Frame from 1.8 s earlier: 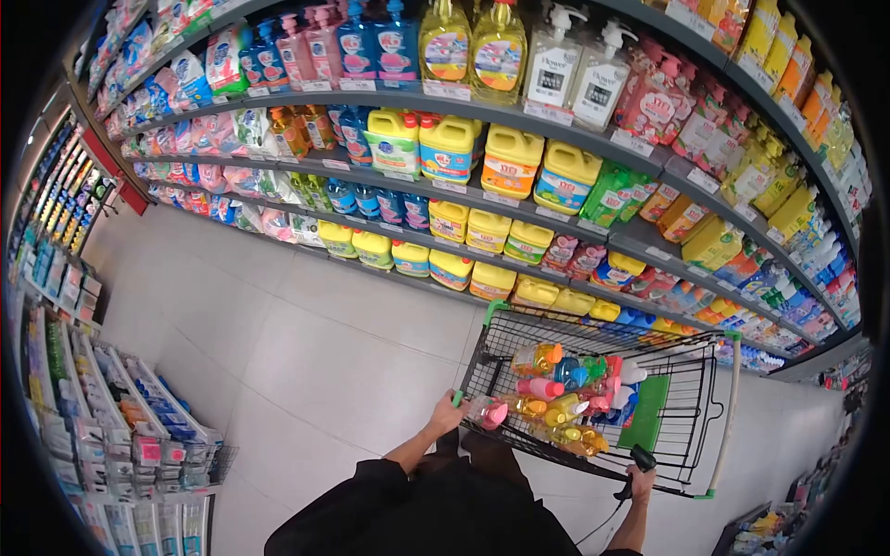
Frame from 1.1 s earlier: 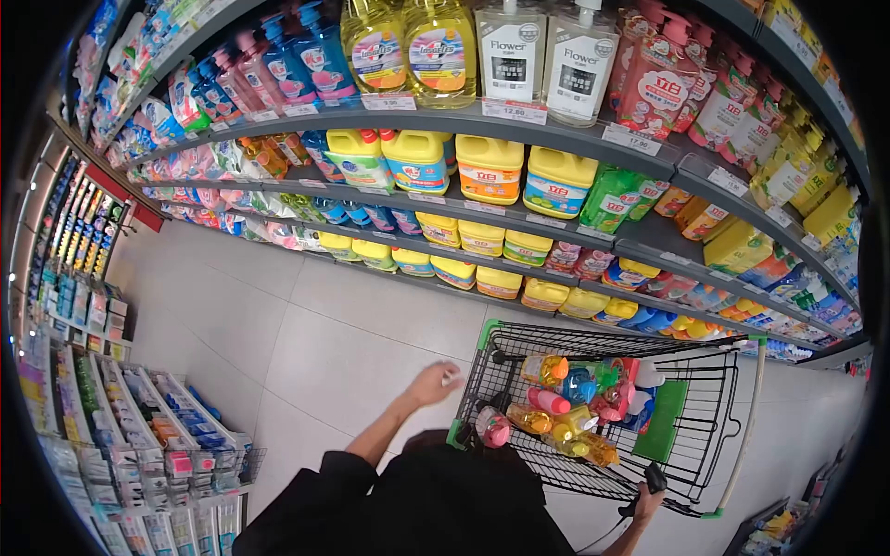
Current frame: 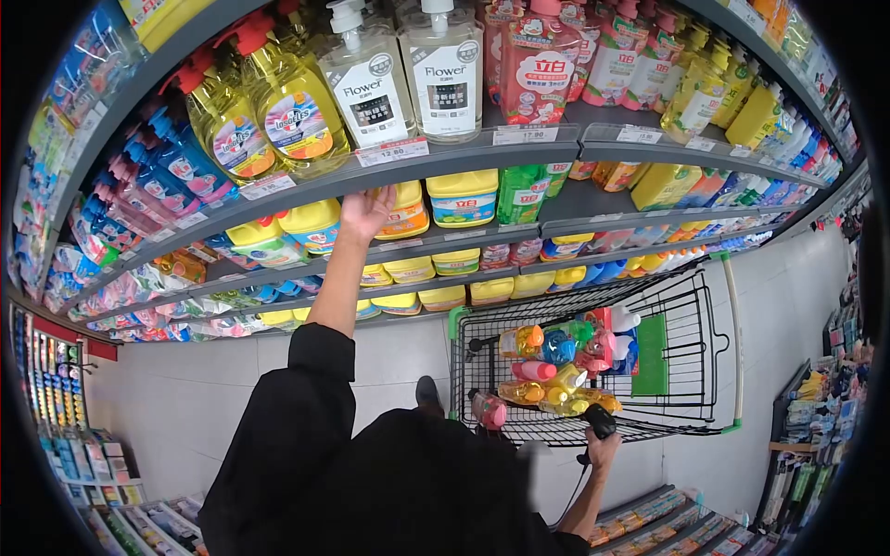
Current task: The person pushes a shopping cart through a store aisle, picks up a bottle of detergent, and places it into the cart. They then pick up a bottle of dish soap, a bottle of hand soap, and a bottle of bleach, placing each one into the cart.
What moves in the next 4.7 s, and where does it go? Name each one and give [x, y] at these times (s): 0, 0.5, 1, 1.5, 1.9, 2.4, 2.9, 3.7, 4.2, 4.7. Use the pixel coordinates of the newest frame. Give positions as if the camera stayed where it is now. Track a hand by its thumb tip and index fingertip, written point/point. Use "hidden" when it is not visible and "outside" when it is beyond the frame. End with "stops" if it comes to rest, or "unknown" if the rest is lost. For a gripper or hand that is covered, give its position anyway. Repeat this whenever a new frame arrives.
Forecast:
yellow detergent jug with orange label: [399, 211] [380, 246] [388, 256] [388, 260] [390, 258] [387, 238] [387, 236] [388, 243] [386, 231] [392, 207]
left hand: [358, 173]/[372, 169] [334, 259]/[352, 258] [347, 291]/[367, 295] [346, 295]/[366, 299] [349, 292]/[371, 301] [344, 246]/[370, 243] [343, 237]/[365, 240] [350, 254]/[368, 257] [351, 229]/[362, 229] [354, 195]/[360, 189]

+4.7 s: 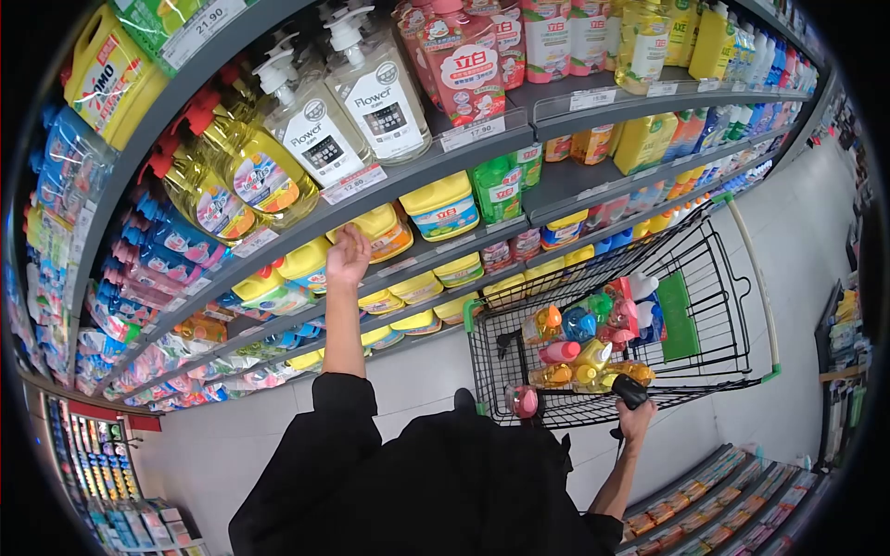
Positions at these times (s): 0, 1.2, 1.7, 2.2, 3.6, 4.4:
black handheld barcode scanner: [630, 392] [630, 391] [630, 390] [630, 392] [688, 375] [681, 374]
left hand: [339, 231]/[342, 224] [371, 208]/[356, 197] [367, 209]/[351, 197] [380, 248]/[354, 228] [511, 408]/[507, 407] [520, 436]/[520, 432]
right hand: [620, 402]/[624, 395] [622, 398]/[627, 394] [619, 400]/[624, 393] [620, 400]/[626, 394] [685, 383]/[687, 374] [677, 387]/[686, 382]

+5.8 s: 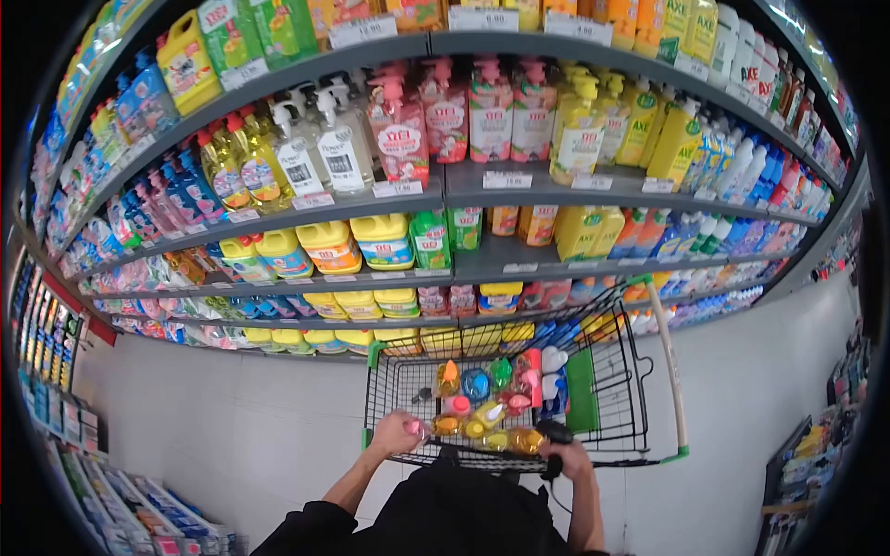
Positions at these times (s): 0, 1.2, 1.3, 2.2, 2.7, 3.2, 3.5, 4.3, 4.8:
black handheld barcode scanner: [553, 435] [513, 436] [543, 424] [576, 406] [573, 407] [613, 407] [597, 437] [587, 442] [586, 440]
pink pump bottle of dish soap: [414, 431] [476, 383] [474, 386] [520, 391] [528, 391] [550, 271] [520, 124] [499, 129] [489, 129]
left hand: [422, 432]/[416, 428] [435, 332]/[467, 333] [442, 335]/[472, 331] [551, 368]/[542, 344] [556, 376]/[561, 329] [575, 302]/[576, 263] [543, 149]/[529, 107] [513, 120]/[498, 85] [500, 159]/[491, 141]
right hand: [546, 447]/[544, 447] [499, 435]/[519, 403] [505, 432]/[528, 399] [536, 416]/[552, 401] [533, 428]/[553, 397] [585, 409]/[590, 404] [583, 438]/[588, 438] [577, 449]/[586, 441] [575, 449]/[582, 444]

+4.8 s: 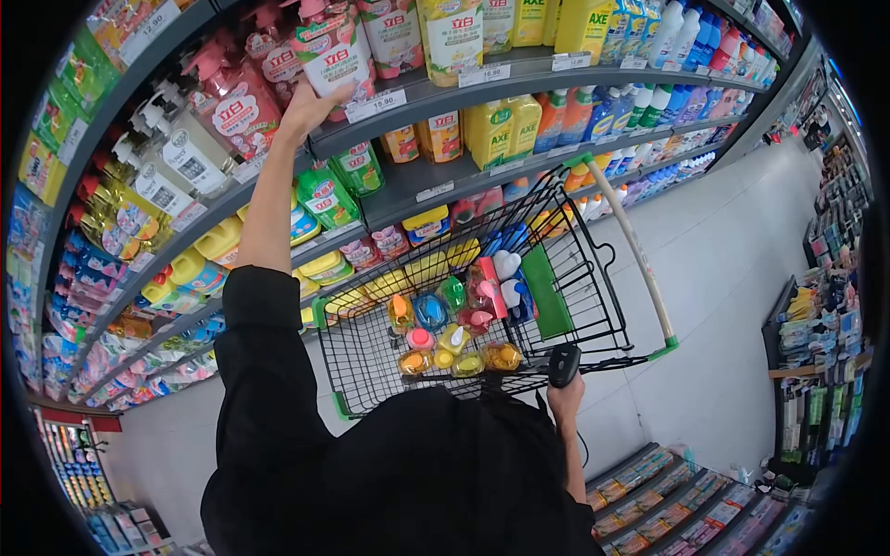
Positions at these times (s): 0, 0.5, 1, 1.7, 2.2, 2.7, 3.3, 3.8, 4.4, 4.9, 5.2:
black handheld barcode scanner: [563, 364] [553, 366] [550, 366] [542, 365] [542, 363] [541, 362] [572, 414] [577, 463] [601, 459] [610, 462] [633, 461]
left hand: [356, 85]/[343, 68] [355, 90]/[335, 81] [369, 168]/[355, 144] [409, 374]/[403, 356] [414, 376]/[404, 363] [413, 378]/[405, 365] [427, 392]/[424, 390] [422, 394]/[420, 392] [491, 374]/[490, 371] [518, 311]/[506, 298] [511, 290]/[510, 290]
right hand: [554, 376]/[560, 369] [549, 378]/[554, 370] [548, 377]/[553, 369] [543, 381]/[551, 368] [544, 379]/[551, 365] [543, 378]/[549, 366] [559, 423]/[568, 413] [563, 467]/[571, 469] [592, 469]/[595, 470] [608, 466]/[608, 470] [626, 460]/[626, 467]

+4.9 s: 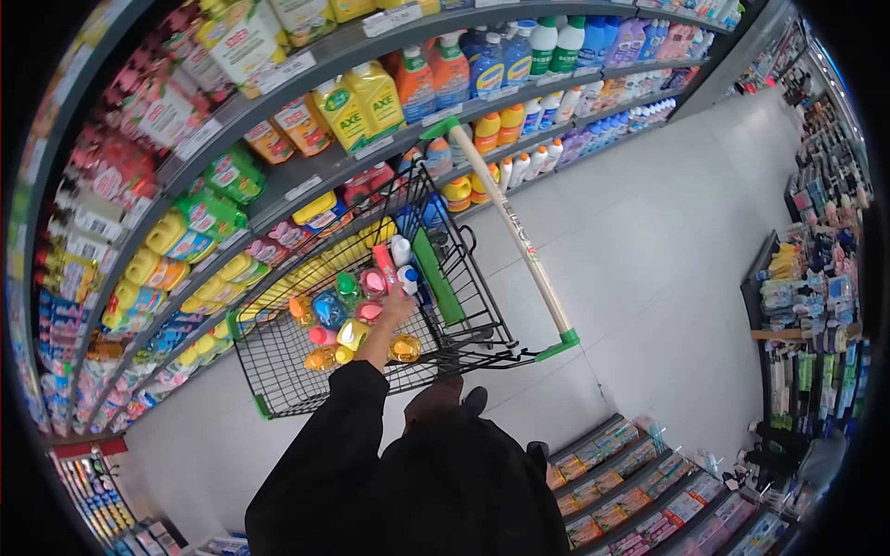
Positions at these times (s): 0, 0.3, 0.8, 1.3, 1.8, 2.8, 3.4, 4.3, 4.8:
black handheld barcode scanner: [537, 453] [557, 456] [618, 416] [696, 309] [719, 179] [760, 99] [745, 57] [730, 64] [728, 72]
white cleaner bottle with blue cap: [407, 279] [405, 271] [393, 268] [572, 124] [714, 154] [738, 80] [738, 14] [721, 8] [748, 25]
left hand: [415, 295]/[405, 282] [408, 273]/[409, 273] [389, 261]/[391, 268] [587, 92]/[563, 93] [739, 119]/[738, 120] [750, 70]/[740, 60] [749, 17]/[744, 7] [736, 8]/outside [762, 28]/[760, 19]
right hand: [532, 458]/[537, 460] [545, 456]/[550, 462] [609, 416]/[611, 420] [687, 314]/[686, 316] [722, 180]/[704, 176] [756, 96]/[753, 96] [743, 57]/[738, 54] [730, 67]/[728, 66] [728, 76]/[727, 75]

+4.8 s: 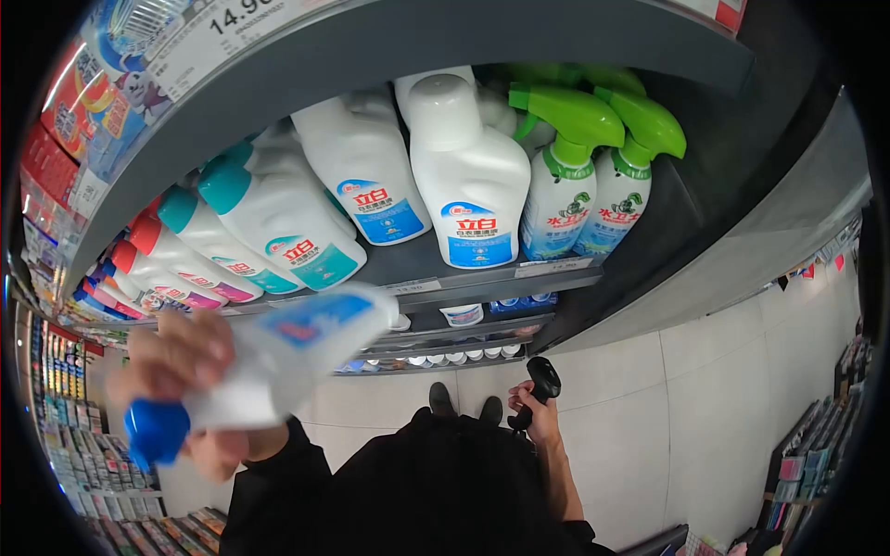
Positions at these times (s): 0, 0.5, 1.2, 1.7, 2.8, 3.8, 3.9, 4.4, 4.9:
black handheld barcode scanner: [542, 378] [550, 388] [468, 338] [502, 315] [487, 368] [512, 418] [487, 419] [362, 414] [271, 396]
white cleaner bottle with blue cap: [271, 364] [417, 341] [428, 321] [426, 320] [390, 322] [381, 316] [381, 316] [381, 316] hidden
left hand: [255, 451]/[183, 389] [409, 358]/[416, 356] [418, 333]/[429, 312] [407, 313]/[407, 304] [375, 318]/[369, 308] [376, 450]/[377, 450] [367, 455]/[371, 451] [295, 493]/[302, 494] [266, 496]/[274, 502]
right hand: [521, 391]/[523, 388] [526, 394]/[527, 390] [444, 355]/[450, 329] [474, 312]/[484, 302] [483, 384]/[490, 374] [510, 435]/[515, 434] [482, 435]/[488, 436] [362, 423]/[371, 417] [274, 403]/[280, 399]

